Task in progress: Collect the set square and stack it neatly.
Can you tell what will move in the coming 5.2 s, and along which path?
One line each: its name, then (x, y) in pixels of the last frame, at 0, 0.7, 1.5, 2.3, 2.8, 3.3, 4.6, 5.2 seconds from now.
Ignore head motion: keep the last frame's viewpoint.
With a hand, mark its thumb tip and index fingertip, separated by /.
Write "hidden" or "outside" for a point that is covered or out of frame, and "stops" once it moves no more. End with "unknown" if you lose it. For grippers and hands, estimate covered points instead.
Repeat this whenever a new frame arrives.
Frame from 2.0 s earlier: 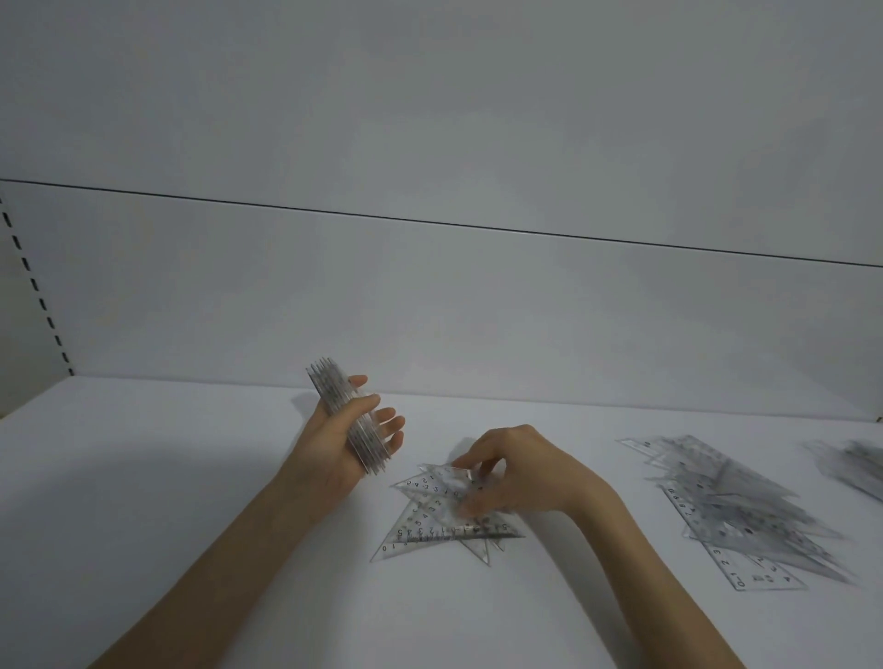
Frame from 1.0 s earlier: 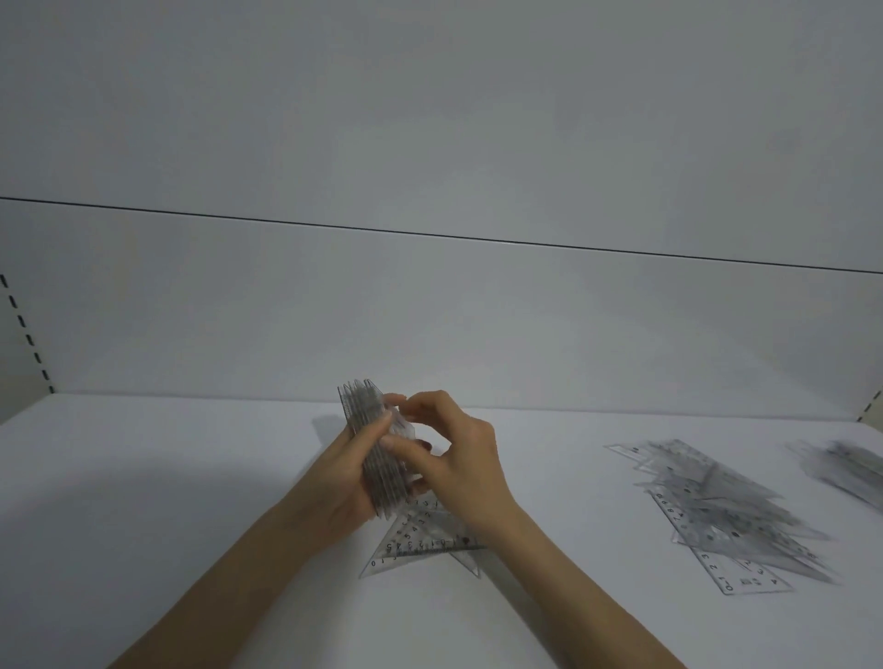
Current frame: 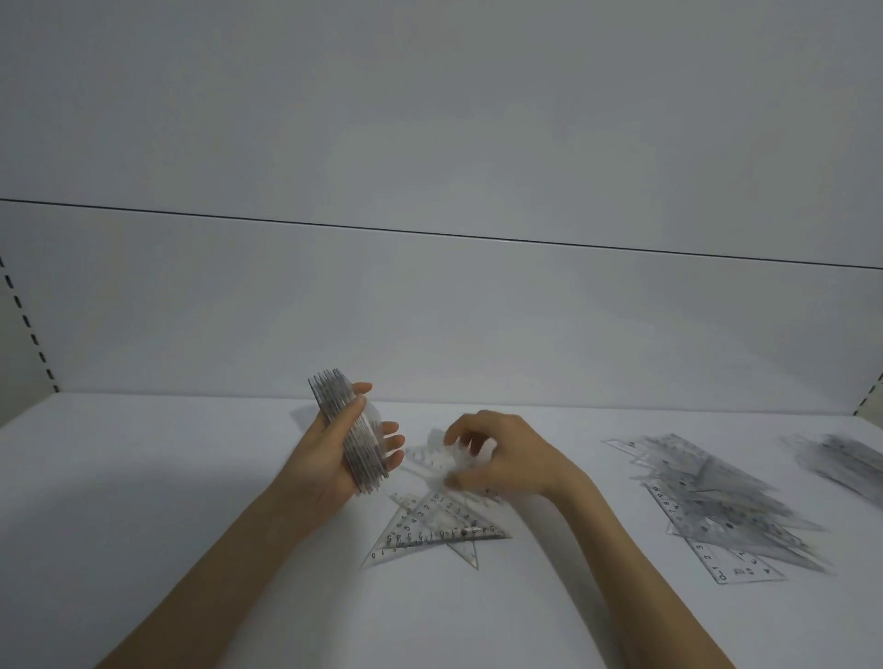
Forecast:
clear isosceles set square: (439, 461) (464, 559) (385, 421) hidden hidden hidden hidden hidden
clear isosceles set square: hidden hidden (422, 538) (422, 538) (422, 538) (422, 538) (437, 524) (446, 462)
left hand: (366, 397)/(377, 388) (375, 397)/(385, 388) (369, 388)/(402, 382) (376, 402)/(386, 387) (375, 400)/(385, 385) (368, 399)/(378, 383) stops
right hand: (443, 480)/(444, 448) (429, 551)/(485, 507) (372, 438)/(390, 380) (446, 556)/(429, 488) (441, 552)/(441, 493) (448, 527)/(438, 465) (445, 560)/(427, 485) (446, 483)/(452, 423)

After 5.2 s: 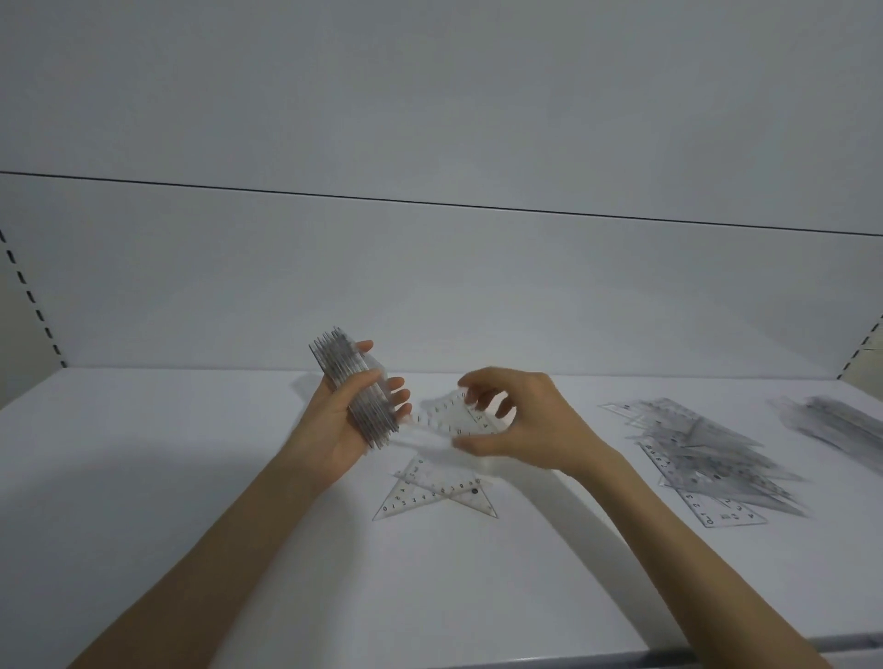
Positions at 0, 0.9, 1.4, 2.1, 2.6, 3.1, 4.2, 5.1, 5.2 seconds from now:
stack of clear isosceles set squares: (355, 388) (370, 396) (359, 389) (371, 400) (367, 399) (347, 387) (359, 395) (374, 395) (380, 397)
clear isosceles set square: (453, 418) (396, 388) hidden hidden hidden hidden hidden hidden hidden
clear isosceles set square: (457, 487) (457, 487) (458, 488) (465, 396) (392, 388) hidden hidden hidden hidden
clear isosceles set square: (419, 491) (419, 491) (419, 491) (419, 491) (419, 491) (419, 491) (371, 363) hidden hidden
left hand: (383, 372)/(380, 346) (389, 364)/(406, 354) (375, 358)/(383, 351) (383, 362)/(397, 359) (387, 369)/(400, 353) (370, 362)/(370, 349) (355, 348)/(396, 353) (397, 377)/(404, 347) (403, 383)/(409, 350)
right hand: (452, 441)/(456, 386) (388, 384)/(418, 369) (461, 508)/(473, 468) (476, 424)/(468, 380) (391, 409)/(391, 379) (426, 516)/(410, 442) (374, 377)/(383, 355) (366, 435)/(366, 352) (370, 439)/(369, 356)

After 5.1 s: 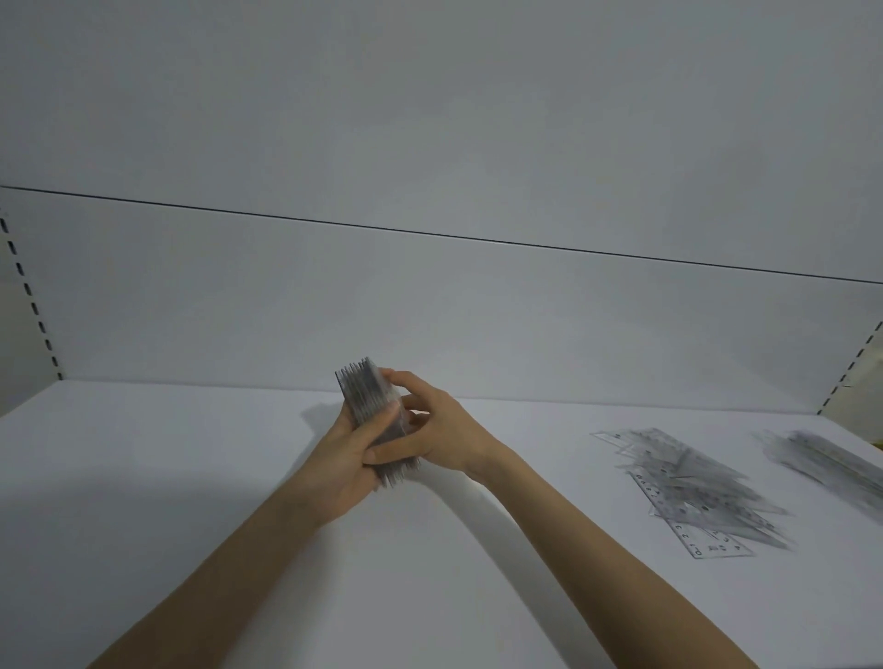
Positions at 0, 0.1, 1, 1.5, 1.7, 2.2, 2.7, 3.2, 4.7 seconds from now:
stack of clear isosceles set squares: (375, 418) (381, 421) (416, 394) (412, 463) (410, 462) (417, 463) (414, 471) stops
left hand: (398, 402)/(406, 372) (405, 407)/(410, 375) (446, 409)/(438, 369) (405, 502)/(406, 431) (396, 491)/(402, 434) (393, 493)/(398, 436) (398, 493)/(391, 459) (404, 496)/(397, 451) (351, 496)/(346, 485)
right hand: (366, 458)/(368, 376) (370, 462)/(372, 380) (415, 431)/(398, 371) (428, 489)/(402, 445) (417, 490)/(398, 428) (419, 496)/(423, 446) (425, 487)/(445, 453) (422, 494)/(448, 454) (468, 494)/(487, 484)

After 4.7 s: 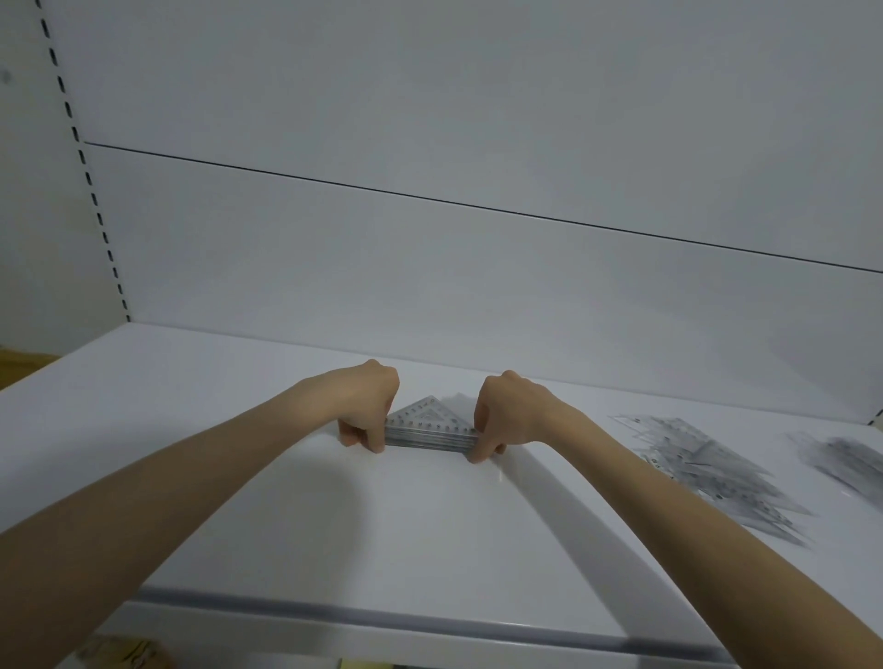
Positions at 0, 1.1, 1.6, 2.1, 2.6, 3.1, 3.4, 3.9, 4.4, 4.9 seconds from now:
stack of clear isosceles set squares: (430, 428) (428, 424) (429, 425) (426, 381) (426, 367) stops
left hand: (369, 444)/(365, 432) (388, 452)/(371, 432) (381, 439)/(364, 433) (388, 390)/(372, 381) (390, 377)/(374, 364) (391, 381)/(378, 369) (389, 381)/(378, 369) (416, 353)/(421, 325) (583, 351)/(576, 328) (730, 416)/(713, 398)
right hand: (478, 454)/(497, 446) (459, 454)/(484, 431) (466, 447)/(494, 445) (458, 400)/(475, 401) (455, 385)/(471, 386) (451, 385)/(475, 385) (452, 387)/(476, 384) (483, 385)/(488, 342) (654, 399)/(642, 351) (808, 428)/(779, 402)

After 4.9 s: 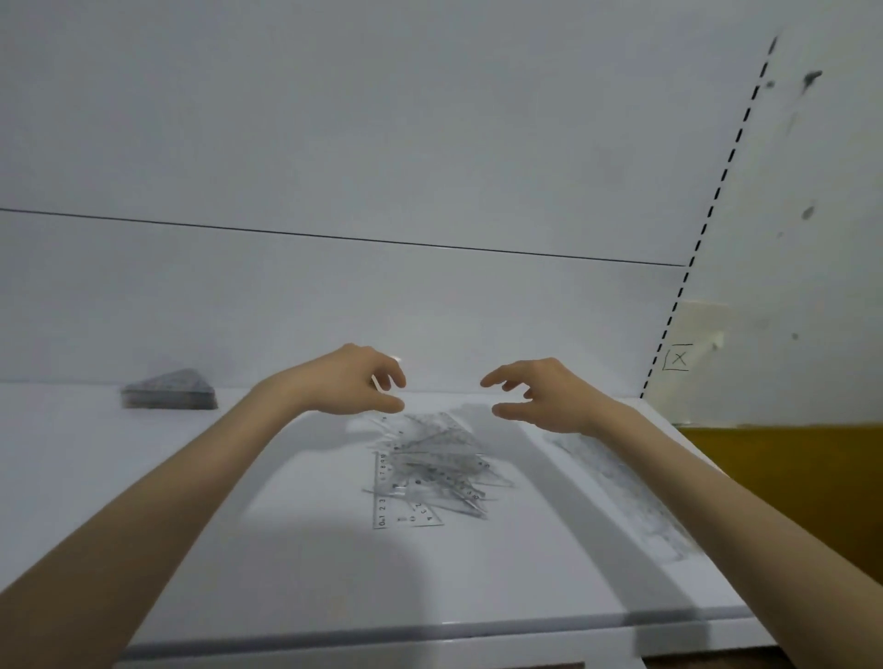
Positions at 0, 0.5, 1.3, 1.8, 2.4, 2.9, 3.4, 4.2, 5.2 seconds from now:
clear long set square: hidden (422, 444) (392, 374) (370, 374) (375, 364) (368, 367) (366, 367) (367, 358) (367, 372)
clear long set square: hidden hidden (451, 430) (449, 385) (381, 358) hidden hidden hidden hidden
clear long set square: hidden hidden hidden hidden hidden (457, 453) (465, 453) (373, 355) hidden
left hand: (403, 402)/(405, 387) (425, 433)/(423, 434) (392, 377)/(404, 385) (372, 369)/(394, 379) (383, 370)/(401, 378) (361, 367)/(388, 389) (359, 368)/(386, 389) (357, 359)/(390, 384) (363, 372)/(385, 392)
right hand: (493, 405)/(480, 384) (453, 450)/(448, 433) (444, 422)/(463, 411) (457, 395)/(456, 400) (382, 377)/(394, 384) (439, 442)/(457, 427) (455, 428)/(470, 439) (377, 396)/(378, 397) (461, 443)/(474, 442)

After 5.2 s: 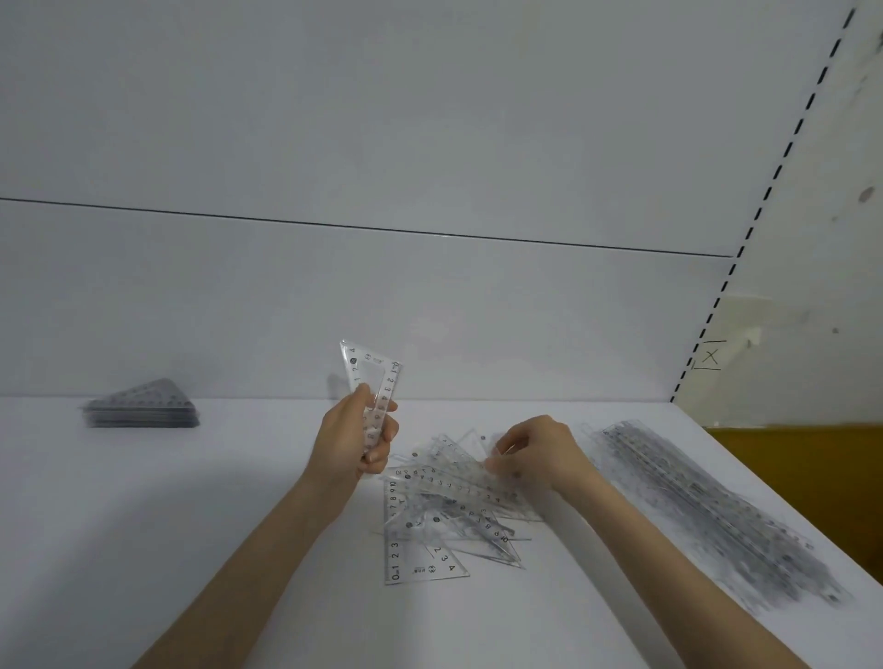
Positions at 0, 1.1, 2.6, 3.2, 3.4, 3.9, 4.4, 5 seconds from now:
clear long set square: (486, 459) (377, 386) hidden hidden hidden hidden hidden hidden
clear long set square: hidden hidden (461, 402) (376, 392) hidden hidden hidden hidden
clear long set square: hidden hidden hidden hidden hidden (470, 480) (481, 426) (382, 392)
left hand: (367, 385)/(393, 409) (367, 381)/(401, 389) (365, 388)/(392, 407) stops
right hand: (482, 466)/(497, 464) (373, 389)/(386, 391) (479, 421)/(481, 420) (377, 393)/(389, 408) (402, 389)/(409, 404) (492, 472)/(489, 452) (505, 435)/(505, 439) (384, 414)/(401, 419)

